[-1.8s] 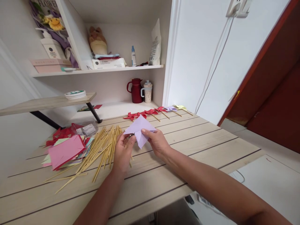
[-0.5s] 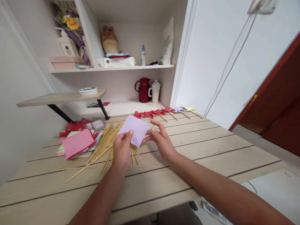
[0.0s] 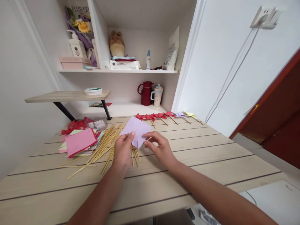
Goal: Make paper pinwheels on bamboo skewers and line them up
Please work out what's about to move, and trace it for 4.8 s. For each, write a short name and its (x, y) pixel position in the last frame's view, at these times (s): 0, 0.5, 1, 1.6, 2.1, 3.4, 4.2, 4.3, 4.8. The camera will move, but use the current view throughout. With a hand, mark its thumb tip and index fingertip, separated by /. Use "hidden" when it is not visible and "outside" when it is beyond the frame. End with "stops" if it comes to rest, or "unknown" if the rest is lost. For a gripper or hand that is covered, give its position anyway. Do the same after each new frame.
lavender paper pinwheel: (136, 131) (140, 131) (141, 131) (142, 132) (138, 131) (151, 139) (153, 127) (152, 129) (148, 132)
left hand: (136, 132)/(135, 133) (142, 135)/(140, 136) (143, 135)/(141, 136) (144, 135)/(142, 136) (140, 134)/(138, 135) (148, 141)/(147, 144) (146, 135)/(149, 132) (150, 138)/(150, 132) (148, 136)/(145, 132)
right hand: (145, 142)/(143, 138) (145, 139)/(148, 141) (147, 137)/(152, 142) (146, 137)/(152, 141) (156, 130)/(156, 122) (150, 142)/(151, 139) (155, 129)/(154, 128) (153, 131)/(153, 130) (148, 134)/(149, 133)

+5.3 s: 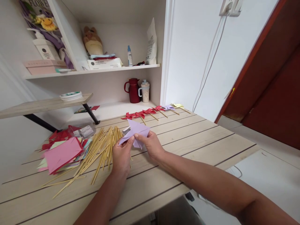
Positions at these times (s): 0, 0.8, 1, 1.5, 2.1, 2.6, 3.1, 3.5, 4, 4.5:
lavender paper pinwheel: (135, 133) (122, 133) (123, 133) (128, 133) (130, 134) (131, 134) (127, 133) (131, 135) (134, 138) (136, 140)
left hand: (135, 137)/(131, 133) (121, 134)/(121, 130) (124, 135)/(123, 131) (130, 136)/(129, 134) (131, 137)/(129, 133) (132, 137)/(131, 134) (127, 135)/(126, 133) (130, 137)/(131, 134) (135, 141)/(135, 141) (137, 142)/(137, 145)
right hand: (134, 135)/(135, 131) (133, 143)/(130, 140) (133, 140)/(132, 138) (133, 137)/(136, 142) (134, 139)/(137, 144) (134, 139)/(138, 143) (149, 122)/(146, 122) (146, 125)/(147, 127) (141, 133)/(141, 127) (140, 135)/(142, 123)

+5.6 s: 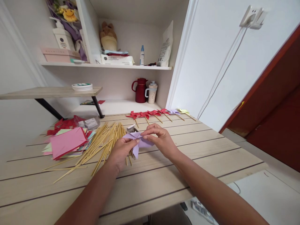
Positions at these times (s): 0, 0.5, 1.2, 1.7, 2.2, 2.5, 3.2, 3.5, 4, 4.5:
lavender paper pinwheel: (138, 141) (137, 140) (141, 137) (141, 136) (141, 137) (142, 139) (144, 145) (144, 143) (142, 139) (142, 139)
left hand: (142, 140)/(139, 142) (141, 139)/(140, 140) (142, 138)/(140, 136) (142, 138)/(140, 136) (142, 139)/(141, 139) (142, 140)/(142, 143) (147, 145)/(144, 143) (145, 143)/(142, 142) (145, 141)/(143, 140) (144, 140)/(142, 139)
right hand: (143, 137)/(142, 135) (143, 137)/(142, 135) (152, 124)/(149, 122) (150, 136)/(148, 130) (152, 137)/(146, 129) (154, 137)/(149, 134) (150, 141)/(149, 142) (148, 142)/(148, 142) (146, 139)/(148, 140) (151, 129)/(149, 125)

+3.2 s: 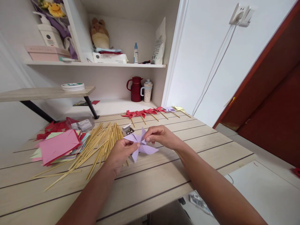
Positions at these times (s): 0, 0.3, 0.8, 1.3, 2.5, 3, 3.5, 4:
lavender paper pinwheel: (140, 144) (140, 143) (138, 139) (138, 139) (137, 137) (138, 140) stops
left hand: (143, 144)/(140, 143) (141, 142)/(138, 142) (141, 140)/(139, 140) (140, 140)/(138, 139) (139, 138)/(137, 138) (141, 140)/(139, 141) stops
right hand: (146, 140)/(145, 142) (144, 141)/(144, 141) (142, 139)/(144, 139) (147, 128)/(144, 125) (146, 136)/(141, 126) (143, 135)/(146, 136) (142, 137)/(145, 137) (140, 138)/(144, 139)

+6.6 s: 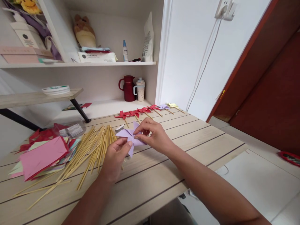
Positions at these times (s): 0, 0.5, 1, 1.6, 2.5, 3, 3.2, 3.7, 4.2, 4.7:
lavender paper pinwheel: (131, 137) (133, 140) (131, 137) (131, 137) (132, 133) (130, 133) (130, 134) (130, 135) (123, 135) (110, 135)
left hand: (134, 141)/(134, 138) (136, 142)/(135, 143) (132, 139)/(130, 142) (131, 140)/(131, 142) (129, 137)/(129, 136) (130, 138)/(127, 138) (131, 138)/(129, 139) (130, 138)/(128, 134) (124, 137)/(122, 137) (112, 136)/(109, 138)
right hand: (135, 136)/(135, 136) (133, 138)/(134, 137) (136, 130)/(134, 129) (135, 138)/(135, 136) (134, 135)/(137, 136) (133, 136)/(134, 137) (132, 137)/(132, 136) (132, 137)/(132, 137) (131, 131)/(129, 134) (136, 127)/(131, 132)

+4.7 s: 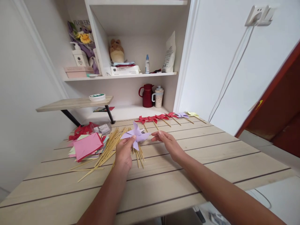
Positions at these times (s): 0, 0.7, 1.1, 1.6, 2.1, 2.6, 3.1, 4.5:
lavender paper pinwheel: (135, 136) (117, 131) (119, 132) (119, 133) (119, 134) (121, 133) (123, 133) (127, 134)
left hand: (137, 136)/(134, 138) (118, 132)/(115, 132) (120, 133)/(118, 134) (119, 135)/(118, 134) (120, 135)/(119, 134) (122, 135)/(121, 134) (125, 134)/(123, 134) (129, 134)/(126, 135)
right hand: (159, 131)/(152, 135) (151, 143)/(150, 143) (150, 135)/(148, 135) (142, 137)/(140, 139) (145, 132)/(145, 136) (144, 135)/(144, 136) (143, 135)/(143, 136) (146, 134)/(145, 135)

